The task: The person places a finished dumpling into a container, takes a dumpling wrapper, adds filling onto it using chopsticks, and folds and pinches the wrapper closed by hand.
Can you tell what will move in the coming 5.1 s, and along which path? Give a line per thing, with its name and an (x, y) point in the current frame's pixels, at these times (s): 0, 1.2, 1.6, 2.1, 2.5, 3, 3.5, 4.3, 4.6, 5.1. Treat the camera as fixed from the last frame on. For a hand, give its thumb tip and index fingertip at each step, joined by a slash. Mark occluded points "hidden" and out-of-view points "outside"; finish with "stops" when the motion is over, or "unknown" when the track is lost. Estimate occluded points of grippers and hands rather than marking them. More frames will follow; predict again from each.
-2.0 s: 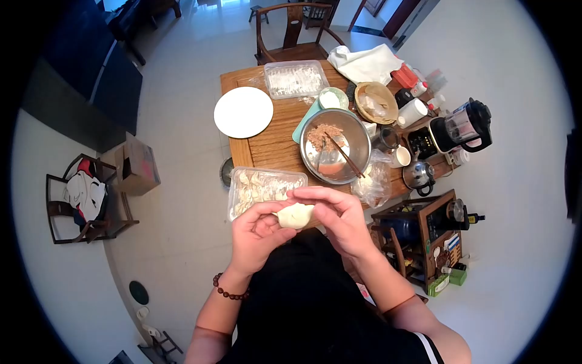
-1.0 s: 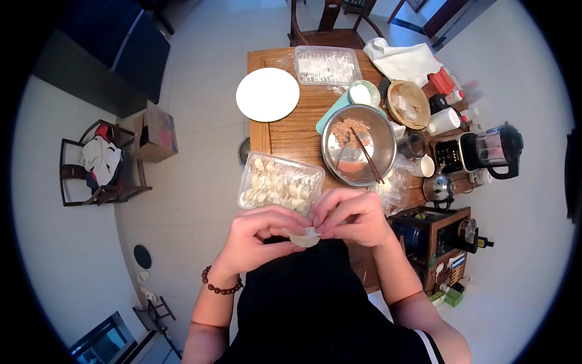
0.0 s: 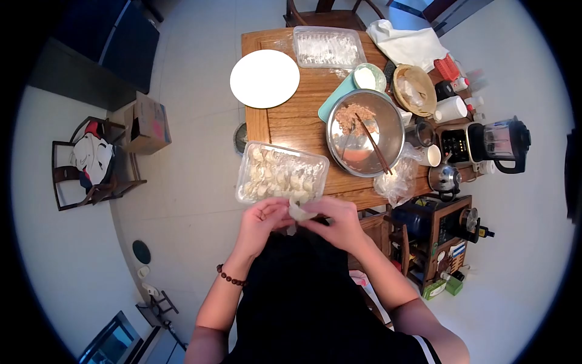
round dumpling wrapper: hidden hidden hidden hidden (397, 169) (395, 170) (397, 170) (428, 166) (426, 175) (404, 169)
left hand: (285, 211)/(288, 201) (279, 179)/(281, 179) (356, 190)/(359, 191) (398, 185)/(398, 184) (408, 181)/(407, 180) (411, 178)/(409, 176) (409, 176)/(407, 175) (421, 173)/(420, 173) (429, 171)/(427, 169) (397, 171)/(395, 166)
right hand: (304, 224)/(305, 210) (301, 176)/(306, 171) (413, 199)/(415, 196) (400, 175)/(402, 168) (402, 169)/(404, 161) (399, 161)/(403, 153) (400, 159)/(404, 150) (441, 170)/(440, 163) (432, 173)/(427, 166) (416, 162)/(412, 158)

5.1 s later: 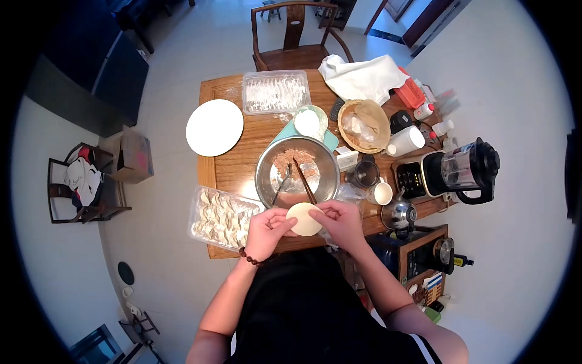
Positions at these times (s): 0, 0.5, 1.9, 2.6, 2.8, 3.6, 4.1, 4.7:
round dumpling wrapper: (304, 219) (268, 214) (255, 199) hidden hidden (261, 193) (267, 175) (265, 177)
pair of dark wooden chopsticks: (305, 182) (306, 186) (316, 171) (317, 170) (318, 170) (332, 171) (325, 188) (324, 188)
left hand: (295, 222)/(296, 216) (249, 184)/(284, 187) (228, 178)/(263, 177) unknown
right hand: (312, 213)/(312, 209) (285, 201)/(284, 195) (324, 156)/(322, 162) (324, 156)/(323, 163) (322, 155)/(321, 163) (348, 157)/(342, 165) (341, 164)/(337, 174) (328, 164)/(327, 173)

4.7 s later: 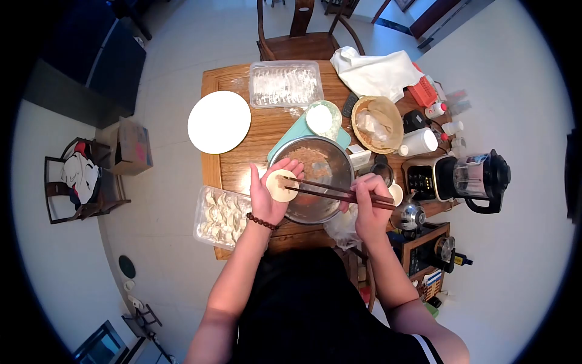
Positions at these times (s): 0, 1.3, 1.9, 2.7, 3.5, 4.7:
pair of dark wooden chopsticks: (339, 193) (341, 216) (362, 194) (335, 167) (350, 177) (345, 211)
left hand: (251, 163)/(288, 159) (247, 162)/(288, 155) (249, 165)/(289, 159) (256, 174)/(288, 171) (259, 171)/(289, 166) (261, 164)/(298, 163)
right hand: (359, 184)/(356, 192) (365, 228)/(362, 225) (406, 195)/(396, 200) (351, 163)/(347, 170) (379, 173)/(371, 181) (358, 221)/(360, 215)

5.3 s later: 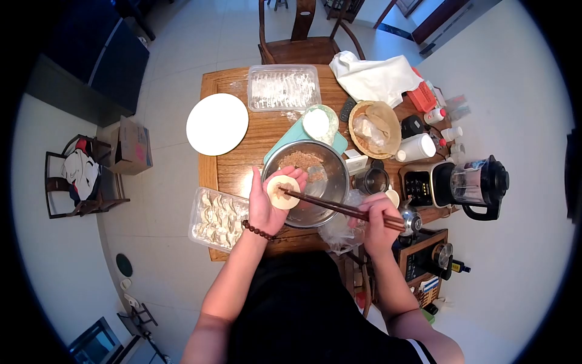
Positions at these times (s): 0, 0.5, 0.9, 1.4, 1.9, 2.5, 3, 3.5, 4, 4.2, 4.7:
pair of dark wooden chopsticks: (343, 208) (346, 202) (345, 202) (353, 203) (340, 173) (341, 176) (355, 181) (338, 202) (337, 203) (345, 204) (343, 213)
right hand: (372, 205)/(364, 211) (386, 191)/(375, 199) (382, 191)/(374, 200) (381, 213)/(373, 215) (354, 169)/(348, 175) (353, 172)/(350, 179) (381, 180)/(376, 187) (368, 195)/(364, 203) (368, 196)/(363, 205) (382, 200)/(375, 207) (371, 210)/(369, 215)

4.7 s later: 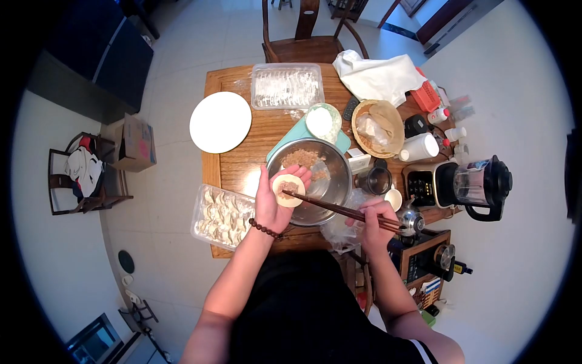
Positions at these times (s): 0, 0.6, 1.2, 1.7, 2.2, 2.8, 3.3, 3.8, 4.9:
round dumpling wrapper: (288, 190) (278, 200) (290, 211) (300, 224) (299, 236) (234, 280) (199, 294) (189, 297) (184, 291)
pair of dark wooden chopsticks: (344, 211) (332, 169) (329, 176) (326, 182) stops
left hand: (262, 165)/(297, 166) (252, 179)/(285, 177) (264, 190)/(296, 187) (274, 205)/(305, 200) (284, 218)/(305, 207) (222, 263)/(245, 247) (190, 271)/(221, 265) (172, 259)/(213, 273) (180, 274)/(209, 272)
right hand: (372, 209)/(370, 214) (342, 164)/(339, 168) (351, 184)/(353, 183) (345, 199)/(354, 193) (350, 223)/(364, 205) (235, 285)/(234, 274) (203, 306)/(193, 298) (195, 311)/(181, 305) (197, 308)/(185, 303)

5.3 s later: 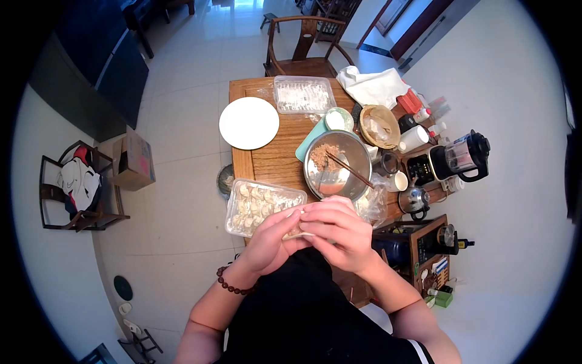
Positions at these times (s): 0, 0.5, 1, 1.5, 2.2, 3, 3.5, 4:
round dumpling wrapper: (300, 227) (309, 230) (313, 234) (318, 220) (320, 222) (321, 239) stops
left hand: (295, 209)/(319, 205) (290, 209)/(315, 200) (292, 210)/(319, 196) (321, 233)/(322, 209) (319, 233)/(321, 212) (311, 241)/(322, 225) (313, 246)/(326, 232) (314, 250)/(325, 231)
right hand: (310, 235)/(308, 226) (312, 231)/(313, 208) (313, 232)/(315, 210) (322, 220)/(328, 198) (315, 233)/(316, 207) (335, 253)/(344, 217) (331, 250)/(337, 225) (332, 250)/(336, 212)

